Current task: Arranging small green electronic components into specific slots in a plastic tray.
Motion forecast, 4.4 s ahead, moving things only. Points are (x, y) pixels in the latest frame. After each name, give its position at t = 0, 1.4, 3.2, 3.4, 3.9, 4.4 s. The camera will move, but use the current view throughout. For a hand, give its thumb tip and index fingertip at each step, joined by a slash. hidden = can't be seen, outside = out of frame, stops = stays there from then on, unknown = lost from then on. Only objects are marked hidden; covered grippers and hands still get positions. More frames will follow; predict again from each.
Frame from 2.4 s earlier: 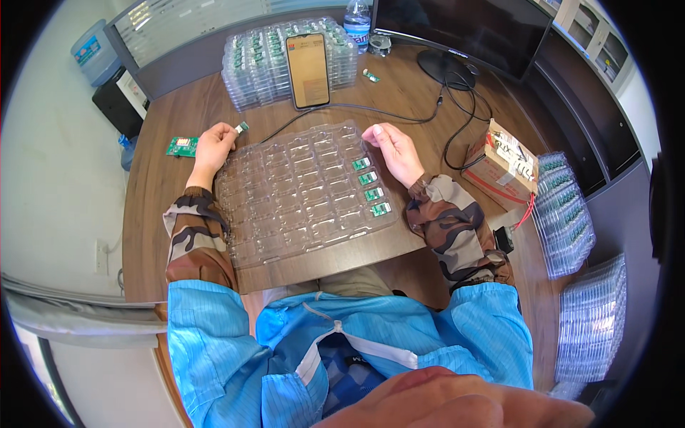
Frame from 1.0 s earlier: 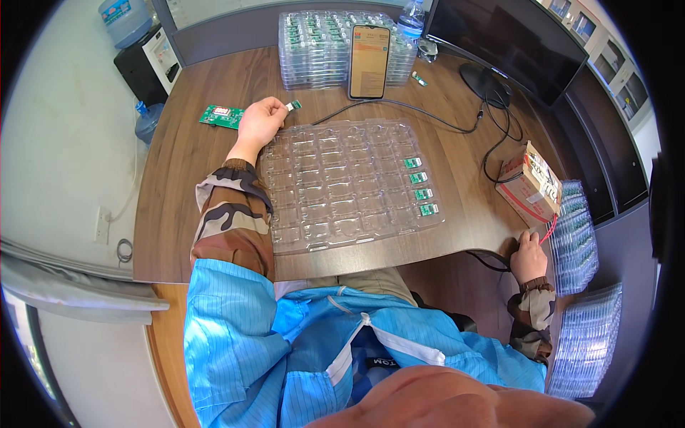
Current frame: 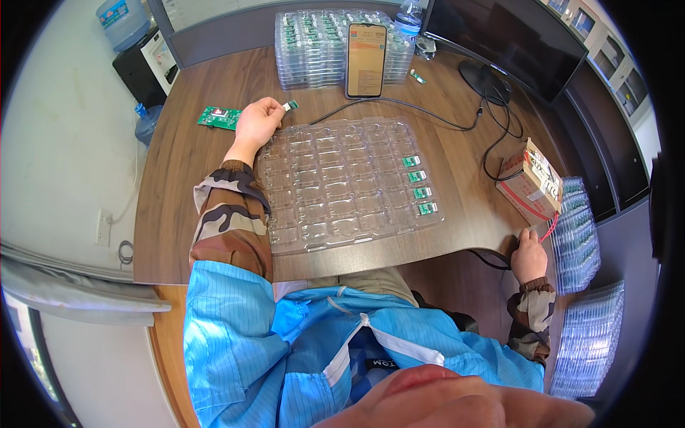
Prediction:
right hand: (523, 249)/(525, 239) (522, 249)/(524, 239) (524, 252)/(525, 240) (526, 250)/(525, 240) (526, 253)/(526, 241) (347, 113)/(344, 100)

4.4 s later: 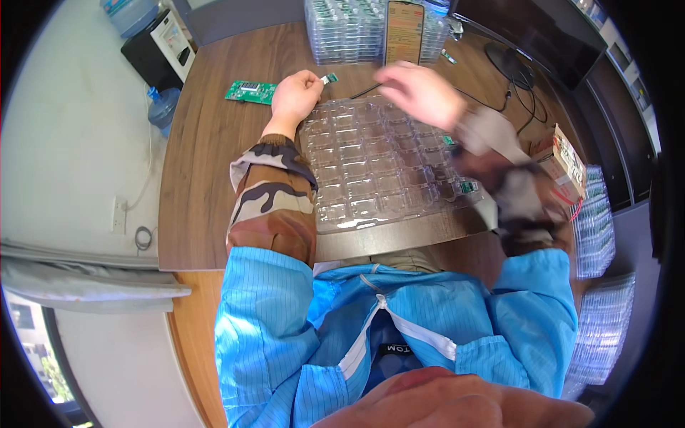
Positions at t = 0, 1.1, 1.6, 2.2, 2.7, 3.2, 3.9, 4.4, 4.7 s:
small green circuit module: (331, 78) (342, 89) (355, 84) stops
small green circuit module: (448, 140) (448, 140) (448, 140) (447, 141) (335, 73) (326, 75) (330, 74) (324, 76) (321, 78)
white cable connector: (324, 80) (313, 88) (311, 83) (314, 83) (323, 81) (323, 79) (326, 76) (317, 80) (315, 81)
right hand: (386, 90)/(382, 77) (345, 82)/(345, 82) (446, 116)/(444, 113) (448, 135)/(449, 129) (339, 69)/(335, 68) (330, 72)/(330, 71) (331, 75)/(335, 63) (547, 221)/(553, 218) (546, 229)/(546, 223)

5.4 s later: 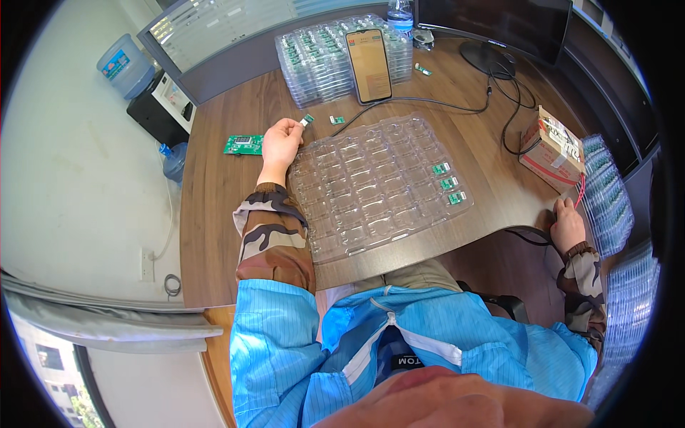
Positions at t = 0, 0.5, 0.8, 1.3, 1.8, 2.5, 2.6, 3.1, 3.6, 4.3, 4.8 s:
small green circuit module: (336, 120) (336, 120) (336, 120) (336, 120) (336, 120) (335, 122) (337, 119) (355, 105) (587, 160) hidden hidden
small green circuit module: hidden hidden (306, 120) (306, 122) (304, 126) (305, 127) (307, 127) (295, 126) (291, 124) (286, 125) (282, 130)
white cable connector: hidden hidden (301, 124) (301, 126) (299, 129) (300, 130) (302, 130) (291, 129) (287, 128) (283, 129) (280, 134)
right hand: (560, 222)/(558, 210) (558, 220)/(557, 211) (554, 219)/(555, 207) (529, 164)/(534, 152) (383, 79)/(384, 62) (343, 122)/(332, 119) (339, 126)/(330, 128) (347, 108)/(342, 105) (587, 165)/(585, 155) (630, 219)/(631, 220) (626, 219)/(627, 221)

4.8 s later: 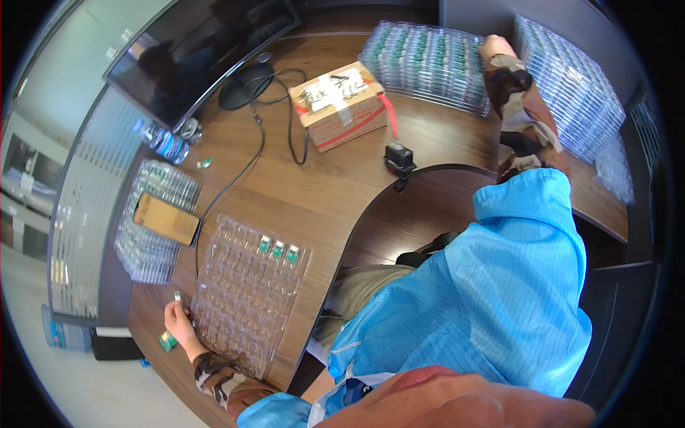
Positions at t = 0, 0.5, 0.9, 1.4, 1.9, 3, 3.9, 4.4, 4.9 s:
small green circuit module: (177, 295) (180, 273) (181, 278) (180, 278) (179, 275) (179, 269) (181, 273) stops
white cable connector: (178, 300) (180, 279) (182, 283) (180, 283) (180, 280) (180, 273) (181, 278) stops
left hand: (176, 302)/(180, 304) (179, 284)/(181, 285) (182, 286)/(185, 287) (181, 287)/(184, 288) (180, 285)/(182, 287) (182, 282)/(184, 278) (182, 283)/(184, 282) stops
right hand: (486, 47)/(489, 47) (357, 31)/(344, 13) (243, 197)/(229, 189) (250, 205)/(248, 202) (256, 204)/(250, 201) (257, 173)/(257, 174) (256, 186)/(253, 184) (289, 192)/(286, 189) (409, 144)/(398, 128)

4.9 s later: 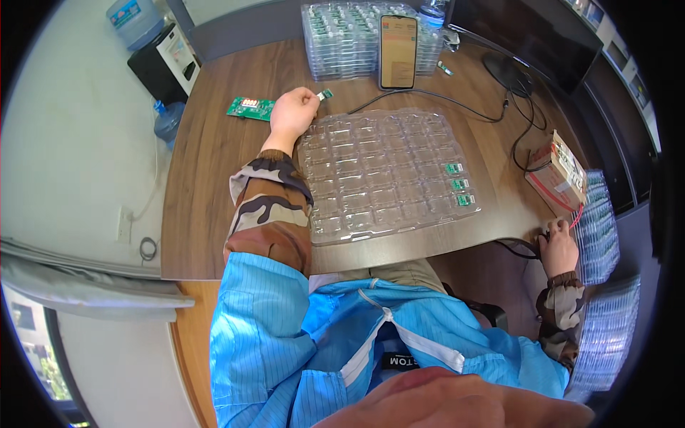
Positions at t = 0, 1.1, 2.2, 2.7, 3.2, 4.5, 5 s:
right hand: (548, 240)/(555, 224) (556, 239)/(554, 231) (561, 233)/(560, 225) (562, 231)/(561, 224) (559, 232)/(559, 225) (554, 230)/(554, 227) (551, 229)/(553, 229)

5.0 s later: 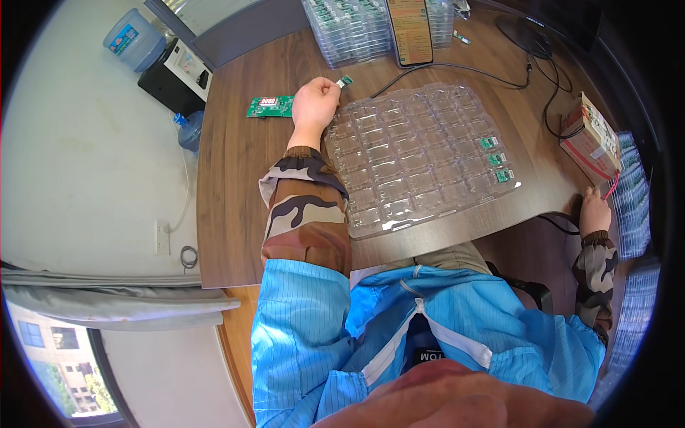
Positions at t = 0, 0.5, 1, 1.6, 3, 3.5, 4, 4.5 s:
small green circuit module: (346, 81) hidden hidden (345, 82) (335, 88) (371, 83) stops
right hand: (589, 197)/(591, 196) (589, 196)/(591, 195) (588, 196)/(591, 195) (593, 208)/(592, 198) (341, 83)/(343, 82) (377, 80)/(380, 75) (492, 140)/(490, 133) (496, 144)/(493, 139)

